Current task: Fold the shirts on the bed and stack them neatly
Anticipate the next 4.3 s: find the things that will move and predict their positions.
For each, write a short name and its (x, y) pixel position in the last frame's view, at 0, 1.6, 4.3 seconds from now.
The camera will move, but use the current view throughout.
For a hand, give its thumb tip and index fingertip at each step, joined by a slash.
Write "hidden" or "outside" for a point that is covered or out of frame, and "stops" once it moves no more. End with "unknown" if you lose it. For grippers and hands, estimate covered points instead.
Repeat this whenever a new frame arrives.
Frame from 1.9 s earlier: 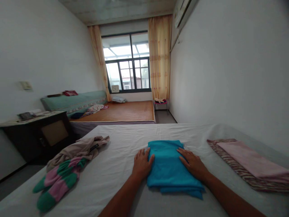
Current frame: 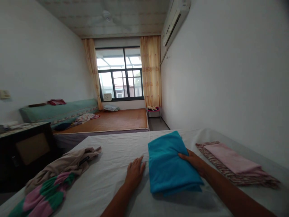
folded turquoise shirt: (172, 164) (233, 156) (231, 157)
beige T-shirt with black print: (65, 165) (65, 165) (159, 160)
left hand: (144, 165)/(144, 158) (143, 167)/(144, 161) (121, 163)/(122, 167)
right hand: (179, 156)/(174, 150) (215, 147)/(213, 143) (192, 148)/(186, 150)

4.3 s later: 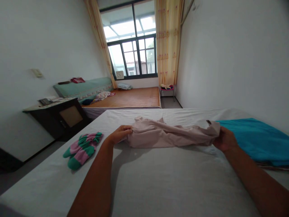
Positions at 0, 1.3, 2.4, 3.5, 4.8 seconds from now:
beige T-shirt with black print: (171, 134) (169, 158) (171, 147) (168, 145) (165, 155)
left hand: (134, 132)/(136, 135) (138, 140)/(138, 140) (146, 140)/(144, 131) (130, 171)/(139, 163) (111, 190)/(116, 186)
right hand: (211, 126)/(203, 128) (192, 128)/(189, 125) (194, 127)/(191, 124) (211, 137)/(209, 130) (258, 181)/(251, 183)

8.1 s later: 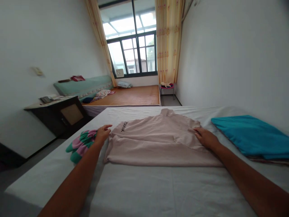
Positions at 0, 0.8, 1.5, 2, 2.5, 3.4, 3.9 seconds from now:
beige T-shirt with black print: (158, 142) (160, 144) (157, 147) (159, 141) (159, 142) (169, 140) (168, 141)
left hand: (111, 130)/(112, 126) (125, 125)/(127, 121) (125, 117)/(124, 118) (125, 117)/(127, 116) (118, 130)/(120, 129) (110, 151)/(108, 154) (100, 150)/(102, 151)
right hand: (195, 133)/(192, 130) (196, 120)/(196, 117) (171, 110)/(172, 111) (174, 106)/(173, 105) (186, 123)/(184, 122) (171, 142)/(168, 138) (170, 143)/(167, 142)

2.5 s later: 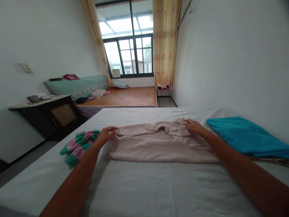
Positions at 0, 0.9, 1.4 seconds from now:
beige T-shirt with black print: (158, 143) (168, 142) (167, 142)
left hand: (117, 131)/(119, 130) (109, 153)/(106, 155) (98, 152)/(101, 153)
right hand: (184, 124)/(182, 122) (170, 143)/(166, 139) (169, 144)/(166, 143)

